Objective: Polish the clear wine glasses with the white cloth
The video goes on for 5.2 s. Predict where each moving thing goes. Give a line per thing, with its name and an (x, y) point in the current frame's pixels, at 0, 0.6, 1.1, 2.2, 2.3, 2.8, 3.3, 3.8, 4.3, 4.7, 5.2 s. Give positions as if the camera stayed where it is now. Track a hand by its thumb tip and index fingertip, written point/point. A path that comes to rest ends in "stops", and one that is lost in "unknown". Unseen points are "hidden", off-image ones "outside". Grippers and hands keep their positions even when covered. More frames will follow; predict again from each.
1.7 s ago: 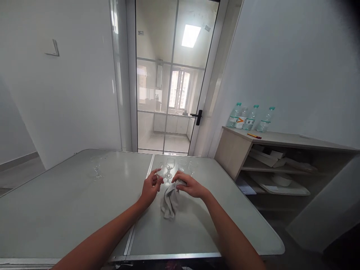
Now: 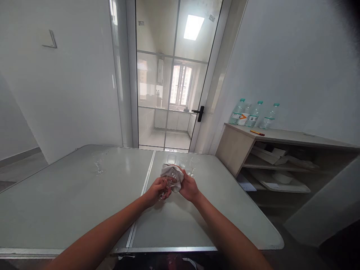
white cloth: (174, 175) (171, 172) (174, 174) (174, 177) (170, 175) (172, 180) (176, 176) (171, 175) (174, 181) (169, 190) (165, 188)
clear wine glass: (169, 182) (169, 178) (169, 175) (168, 174) (167, 179) (170, 181) (172, 176) (168, 175) (170, 172) (165, 177) (162, 177)
left hand: (168, 180)/(176, 182) (167, 176)/(174, 178) (167, 173)/(170, 181) (167, 173)/(169, 179) (169, 175)/(167, 181) (170, 188)/(171, 190) (172, 179)/(171, 188) (167, 176)/(166, 187) (169, 176)/(164, 185) (164, 171)/(166, 168) (164, 172)/(163, 168)
right hand: (182, 169)/(170, 169) (188, 168)/(171, 168) (178, 173)/(176, 165) (179, 173)/(177, 162) (176, 176)/(173, 165) (177, 174)/(172, 173) (182, 170)/(174, 167) (169, 176)/(166, 173) (168, 180)/(167, 177) (165, 185)/(165, 190) (166, 187)/(164, 184)

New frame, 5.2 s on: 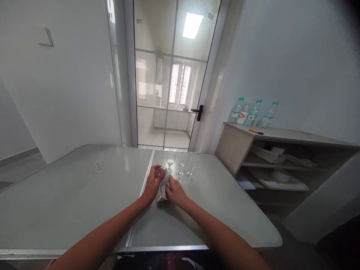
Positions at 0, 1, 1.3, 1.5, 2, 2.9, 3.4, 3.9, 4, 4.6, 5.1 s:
white cloth: (164, 187) (173, 175) (171, 183) (172, 186) (168, 185) (169, 179) (171, 178) (176, 174) (176, 176) stops
clear wine glass: (161, 176) (158, 171) (163, 178) (167, 182) (163, 178) (157, 173) (161, 177) (166, 180) (165, 180) (167, 183) (166, 184)
left hand: (163, 171)/(162, 167) (158, 169)/(155, 162) (167, 182)/(164, 168) (171, 191)/(169, 174) (162, 175)/(162, 165) (159, 167)/(154, 162) (167, 178)/(160, 167) (170, 186)/(166, 173) (170, 184)/(166, 172) (172, 188)/(171, 174) (172, 188)/(171, 175)
right hand: (165, 186)/(164, 183) (176, 171)/(173, 172) (169, 185)/(167, 179) (169, 189)/(169, 185) (167, 179)/(163, 181) (173, 172)/(172, 172) (174, 170)/(169, 173) (170, 179)/(171, 173) (169, 181)/(169, 175) (169, 185)/(169, 179) (169, 186)/(168, 180)

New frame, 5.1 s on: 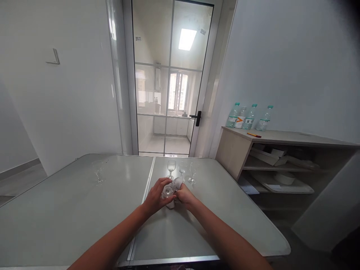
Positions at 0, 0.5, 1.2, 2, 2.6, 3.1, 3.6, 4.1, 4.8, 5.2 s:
white cloth: (176, 186) (176, 188) (172, 191) (178, 195) (179, 213) (175, 213) (187, 210) (192, 208) (164, 201) (169, 182)
clear wine glass: (168, 192) (169, 191) (165, 185) (171, 193) (165, 183) (168, 182) (189, 181) (192, 180) stops
left hand: (173, 196)/(172, 182) (173, 195)/(172, 182) (167, 186)/(164, 175) (174, 200)/(174, 186) (169, 183)/(164, 174) (172, 187)/(167, 172) (166, 179)/(162, 174) (154, 173)/(152, 171) (108, 168)/(84, 169) (106, 169)/(94, 170)
right hand: (171, 194)/(169, 187) (171, 194)/(170, 188) (175, 179)/(172, 181) (172, 187)/(175, 192) (175, 205)/(163, 196) (173, 204)/(166, 200) (187, 204)/(184, 201) (191, 197)/(189, 198) (174, 200)/(168, 199) (174, 185)/(173, 187)

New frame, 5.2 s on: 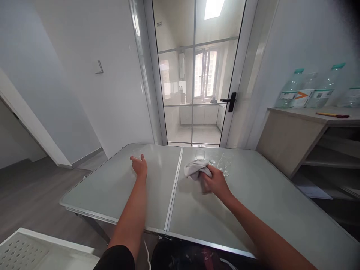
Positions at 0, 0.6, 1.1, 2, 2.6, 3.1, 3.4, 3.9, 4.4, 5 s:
white cloth: (197, 170) (205, 171) (196, 169) (205, 180) (197, 183) (200, 182) (198, 186) (201, 179) (198, 189) (198, 189)
clear wine glass: (137, 160) (178, 166) (189, 175) (184, 170) (188, 181) (190, 177) (190, 186) (191, 174) (191, 188) (191, 188)
left hand: (142, 155)/(134, 155) (184, 167)/(182, 160) (190, 183)/(191, 171) (185, 174)/(183, 164) (190, 185)/(191, 174) (190, 181)/(189, 170) (192, 179)/(192, 187) (190, 178)/(189, 168) (194, 180)/(190, 193) (192, 178)/(189, 190)
right hand: (203, 173)/(202, 175) (208, 169)/(207, 165) (197, 177)/(194, 173) (210, 164)/(212, 169) (197, 192)/(191, 166) (203, 169)/(197, 158) (203, 197)/(189, 176) (208, 184)/(197, 157) (209, 191)/(188, 174) (205, 191)/(193, 163)

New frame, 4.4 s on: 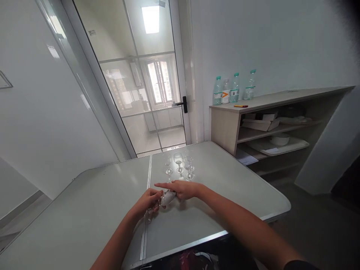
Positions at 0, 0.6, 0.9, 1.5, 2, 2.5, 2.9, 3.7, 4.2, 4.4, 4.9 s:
white cloth: (168, 197) (168, 198) (167, 186) (167, 176) (164, 181) (154, 185) (152, 184) (161, 188) (168, 180) (165, 200) (162, 196)
clear wine glass: (163, 200) (162, 199) (162, 187) (161, 188) (158, 187) (158, 191) (159, 193) (157, 186) (146, 185) (154, 183) (154, 185)
left hand: (163, 191)/(163, 205) (161, 188)/(161, 202) (162, 190)/(162, 186) (157, 185)/(164, 189) (157, 184)/(159, 177) unknown
right hand: (179, 194)/(156, 186) (176, 196)/(158, 173) (175, 188)/(160, 169) (176, 182)/(166, 164) (170, 184)/(166, 164) (166, 195)/(154, 193) (165, 185)/(161, 189) (160, 191)/(158, 183) (165, 179)/(165, 181) (160, 186)/(164, 194) (165, 192)/(163, 192)

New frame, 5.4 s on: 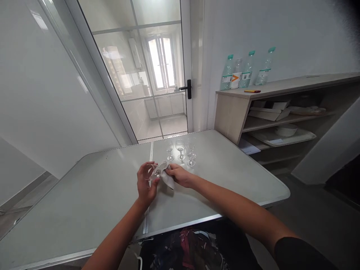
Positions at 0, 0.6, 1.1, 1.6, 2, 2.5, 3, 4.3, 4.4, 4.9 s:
white cloth: (166, 176) (172, 177) (171, 181) (187, 187) (190, 190) (192, 186) (191, 179) (184, 199) stops
clear wine glass: (156, 173) (164, 178) (154, 173) (157, 170) (168, 166) (176, 157) (176, 158) (161, 160) (146, 159) (109, 172)
clear wine glass: (170, 153) (170, 153) (170, 153) (170, 153) (170, 153) (170, 153) (170, 153) (155, 159) (141, 158) (107, 170)
clear wine glass: (181, 151) (181, 151) (181, 151) (181, 151) (181, 151) (181, 151) (181, 151) (164, 155) (150, 153) (116, 166)
left hand: (158, 178)/(148, 164) (168, 186)/(162, 170) (158, 174)/(147, 162) (163, 170)/(153, 160) (166, 171)/(156, 159) (162, 168)/(158, 160) (160, 162)/(162, 160) (153, 150)/(156, 152) (141, 152)/(144, 153) (106, 166)/(110, 166)
right hand: (164, 171)/(163, 170) (167, 173)/(167, 171) (169, 175)/(172, 176) (174, 194)/(160, 182) (176, 188)/(167, 176) (182, 181)/(174, 169) (173, 186)/(172, 181) (172, 195)/(167, 190) stops

